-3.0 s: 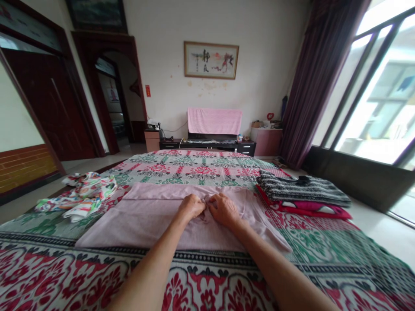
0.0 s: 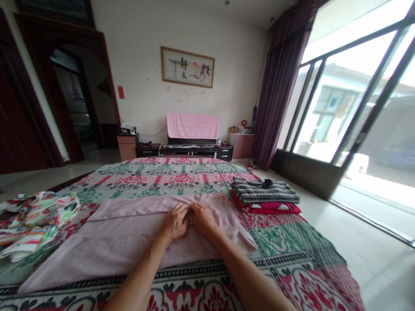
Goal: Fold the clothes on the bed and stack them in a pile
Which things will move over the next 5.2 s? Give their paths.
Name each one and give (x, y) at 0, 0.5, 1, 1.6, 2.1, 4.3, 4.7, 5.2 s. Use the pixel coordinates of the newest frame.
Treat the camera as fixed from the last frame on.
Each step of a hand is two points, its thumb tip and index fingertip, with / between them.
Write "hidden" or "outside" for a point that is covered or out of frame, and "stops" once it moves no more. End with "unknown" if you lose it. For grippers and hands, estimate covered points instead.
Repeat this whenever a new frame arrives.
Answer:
light pink shirt: (152, 235) (158, 232) (155, 236) (155, 236) (155, 236) (132, 232) (120, 239) (147, 240)
left hand: (187, 219)/(193, 209) (187, 219)/(190, 208) (187, 219)/(190, 210) (133, 227)/(136, 219) (134, 228)/(136, 219) (72, 251)/(58, 258) (55, 254)/(53, 256) (126, 250)/(129, 249)
right hand: (195, 215)/(188, 209) (196, 215)/(196, 207) (197, 214)/(205, 204) (197, 214)/(205, 203) (197, 214)/(205, 204) (82, 212)/(98, 204) (107, 194)/(108, 200) (153, 195)/(154, 197)

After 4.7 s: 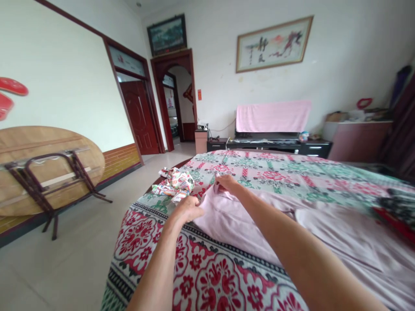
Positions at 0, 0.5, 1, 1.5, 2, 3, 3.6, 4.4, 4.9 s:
light pink shirt: (285, 226) (335, 242) (341, 239) (342, 237) (351, 239) (329, 236) (367, 249) (373, 244) (368, 244)
left hand: (199, 213)/(198, 214) (249, 233)/(249, 232) (259, 236)/(256, 239) (266, 241)/(265, 243) (275, 242)/(274, 241) (225, 225)/(221, 226) (276, 225)/(276, 224) (310, 259)/(310, 256) (321, 269)/(320, 263)
right hand: (215, 178)/(216, 183) (256, 188)/(257, 190) (260, 195)/(258, 184) (262, 195)/(260, 186) (265, 194)/(264, 186) unknown

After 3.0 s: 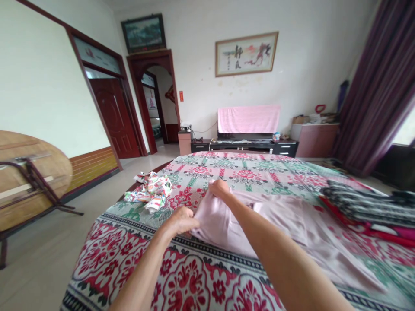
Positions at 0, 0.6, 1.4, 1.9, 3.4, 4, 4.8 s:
light pink shirt: (266, 226) (266, 228) (272, 226) (272, 227) (271, 230) (268, 230) (245, 223)
left hand: (197, 226)/(193, 228) (238, 221)/(238, 220) (267, 247)/(268, 244) (274, 255)/(274, 249) (240, 227)/(232, 219) (224, 220)/(226, 216) (207, 196)/(203, 188)

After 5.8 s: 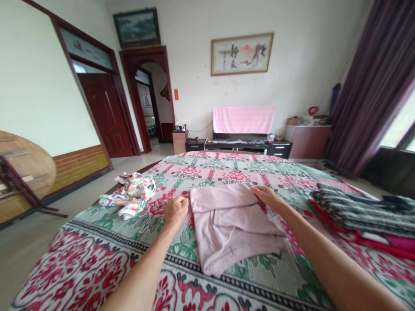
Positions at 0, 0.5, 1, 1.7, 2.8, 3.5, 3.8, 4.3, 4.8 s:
light pink shirt: (232, 225) (234, 223) (232, 223) (232, 224) (232, 223) (225, 192) (223, 197) (224, 197) (229, 228)
left hand: (186, 198)/(186, 202) (195, 204)/(192, 210) (196, 205)/(192, 210) (195, 217)/(204, 217) (204, 244)/(213, 250) (200, 189)/(201, 190) (193, 190)/(193, 195) (199, 194)/(198, 197) (195, 214)/(191, 212)
right hand: (252, 189)/(254, 197) (253, 200)/(256, 203) (255, 201)/(254, 200) (269, 210)/(253, 204) (285, 237)/(271, 235) (249, 175)/(246, 179) (244, 180)/(244, 181) (248, 190)/(245, 191) (266, 217)/(271, 222)

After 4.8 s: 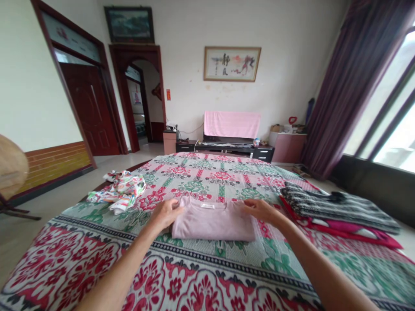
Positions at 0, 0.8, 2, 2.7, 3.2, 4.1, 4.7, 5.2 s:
left hand: (183, 208)/(180, 207) (181, 203)/(179, 208) (178, 207)/(178, 205) (189, 219)/(190, 218) (180, 206)/(182, 208) (181, 208)/(183, 209) (147, 200)/(149, 205) (151, 194)/(154, 195)
right hand: (243, 209)/(247, 213) (238, 203)/(243, 211) (250, 210)/(246, 208) (246, 217)/(242, 214) (246, 218)/(242, 214) (246, 217)/(241, 214) (245, 218)/(242, 214) (247, 214)/(246, 206)

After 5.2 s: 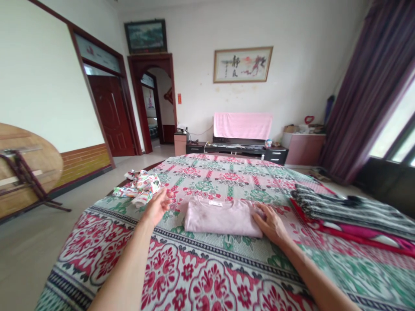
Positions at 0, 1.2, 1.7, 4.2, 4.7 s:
left hand: (166, 191)/(169, 192) (193, 209)/(190, 213) (193, 206)/(188, 208) unknown
right hand: (255, 214)/(254, 206) (251, 214)/(251, 220) (252, 214)/(252, 213) (256, 216)/(250, 214) (260, 211)/(252, 204)

